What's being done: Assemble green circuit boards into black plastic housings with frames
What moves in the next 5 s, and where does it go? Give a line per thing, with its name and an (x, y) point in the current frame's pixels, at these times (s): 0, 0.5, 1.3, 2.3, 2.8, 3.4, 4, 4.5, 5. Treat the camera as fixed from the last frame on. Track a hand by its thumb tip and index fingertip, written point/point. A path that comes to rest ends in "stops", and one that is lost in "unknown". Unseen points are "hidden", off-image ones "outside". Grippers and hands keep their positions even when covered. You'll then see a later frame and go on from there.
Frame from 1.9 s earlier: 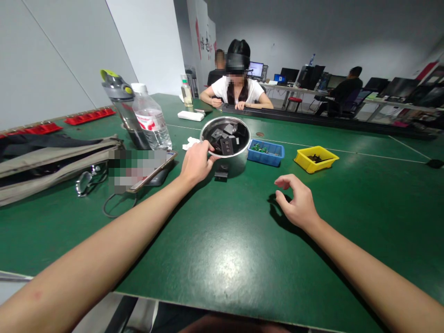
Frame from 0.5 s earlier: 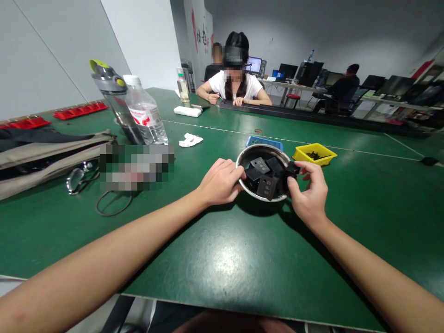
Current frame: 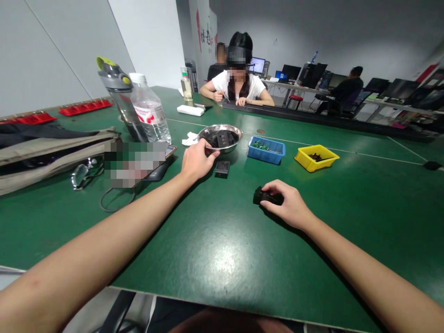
blue plastic bin: (266, 150) (266, 150) (268, 153) (254, 158) (247, 159) (258, 156) (279, 158) (271, 156) (284, 157)
yellow plastic bin: (316, 158) (316, 158) (316, 158) (316, 158) (316, 158) (316, 158) (316, 158) (316, 158) (303, 157)
black plastic housing: (262, 196) (257, 206) stops
left hand: (217, 153)/(212, 151) (211, 154)/(215, 150) (234, 172)/(238, 172) (243, 175)/(247, 167) (255, 190)/(264, 173) (256, 178)/(263, 173) (267, 156)/(271, 156) (252, 186)/(246, 185) (252, 188)/(249, 188)
right hand: (263, 201)/(262, 193) (275, 182)/(274, 172) (276, 166)/(281, 165) (267, 173)/(270, 174) (262, 178)/(262, 176) (264, 177)/(264, 177) (268, 171)/(270, 171) (274, 160)/(278, 158) unknown

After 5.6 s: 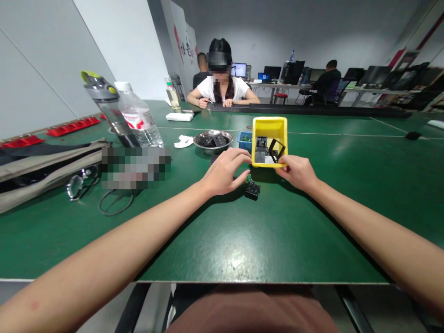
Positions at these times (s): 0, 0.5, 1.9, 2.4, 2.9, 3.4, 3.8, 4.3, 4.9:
yellow plastic bin: (270, 142) (251, 150) (252, 147) (251, 149) (251, 149) (249, 151) (252, 148) (310, 137) (307, 144)
thin black square frame: (276, 150) hidden (239, 193) stops
black square plastic cover: hidden hidden hidden hidden hidden hidden (248, 159) (244, 168) (247, 173)
left hand: (248, 171)/(250, 166) (258, 181)/(265, 166) (250, 168)/(255, 165) (250, 170)/(247, 173) (246, 167)/(247, 168) (246, 165)/(246, 168) (243, 157)/(244, 159) (241, 164)/(238, 167) (242, 170)/(239, 174)
right hand: (277, 166)/(280, 170) (265, 174)/(265, 176) (269, 171)/(271, 175) (268, 171)/(270, 176) (267, 171)/(270, 177) (266, 172)/(269, 177) (269, 172)/(270, 173) (303, 150)/(307, 151) (285, 160)/(283, 150)

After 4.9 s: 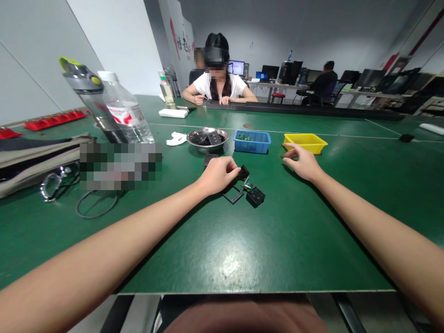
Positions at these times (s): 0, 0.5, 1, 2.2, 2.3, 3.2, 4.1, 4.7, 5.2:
black plastic housing: (255, 196) (255, 196) (255, 196) (255, 196) (255, 196) (255, 196) (255, 196) (259, 191) (249, 179)
small green circuit board: (247, 186) (247, 186) (247, 186) (246, 180) (246, 180) (244, 178) (241, 174) (240, 172) (239, 169)
black square plastic cover: (243, 173) (243, 171) (254, 171) (261, 177) (260, 177) (259, 175) (261, 174) (262, 172) (262, 171)
left hand: (239, 170)/(235, 174) (241, 167)/(237, 172) (249, 174)/(246, 178) (247, 185)/(246, 178) (248, 185)/(245, 178) (247, 184)/(247, 175) (244, 180)/(244, 171) (242, 173)/(238, 174) (241, 173)/(236, 176)
right hand: (283, 160)/(281, 150) (251, 182)/(248, 181) (252, 172)/(252, 171) (268, 176)/(265, 176) (269, 176)/(267, 177) (261, 179)/(260, 176) (260, 178)/(258, 174) (255, 194)/(256, 188) (254, 186)/(259, 191)

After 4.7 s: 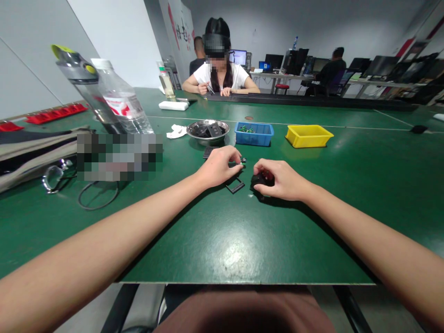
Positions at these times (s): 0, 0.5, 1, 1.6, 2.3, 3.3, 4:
black plastic housing: (259, 183) (250, 172) (247, 172) (249, 173) (242, 172) (241, 169) (240, 169)
small green circuit board: (241, 164) (240, 161) (243, 162) (252, 156) (252, 156) (252, 156) (254, 161)
thin black square frame: (234, 185) (234, 185) (233, 187) (265, 193) hidden hidden (292, 160)
left hand: (242, 166)/(239, 166) (241, 165)/(237, 168) (240, 164)/(237, 168) (252, 178)/(254, 168) (249, 184)/(249, 168) (248, 179)/(247, 166) (248, 179)/(247, 168)
right hand: (255, 187)/(257, 180) (255, 178)/(260, 184) (241, 198)/(236, 192) (266, 202)/(277, 202) (273, 159)/(272, 154) (268, 166)/(264, 156) (261, 170)/(249, 158)

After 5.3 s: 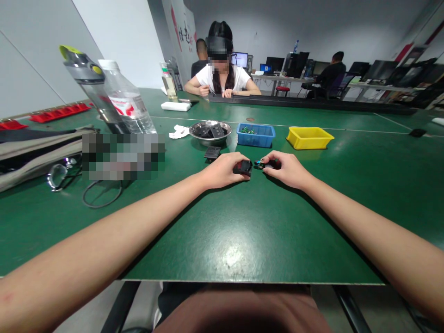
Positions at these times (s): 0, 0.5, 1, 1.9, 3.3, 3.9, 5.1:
left hand: (250, 180)/(249, 168) (248, 178)/(250, 167) (250, 179)/(250, 169) (248, 178)/(249, 167) (246, 175)/(245, 166) (241, 175)/(241, 166) (246, 178)/(243, 171)
right hand: (264, 170)/(262, 167) (264, 170)/(262, 164) (262, 171)/(258, 168) (261, 177)/(252, 169) (273, 170)/(267, 162) (268, 165)/(266, 163) (269, 168)/(269, 168)

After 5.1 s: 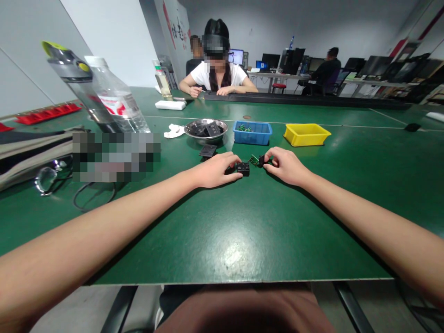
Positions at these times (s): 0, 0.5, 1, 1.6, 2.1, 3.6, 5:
right hand: (266, 166)/(266, 165) (271, 162)/(266, 157) (274, 157)/(266, 154) (273, 156)/(265, 156) (275, 158)/(265, 157) (278, 153)/(271, 154) (284, 155)/(277, 150)

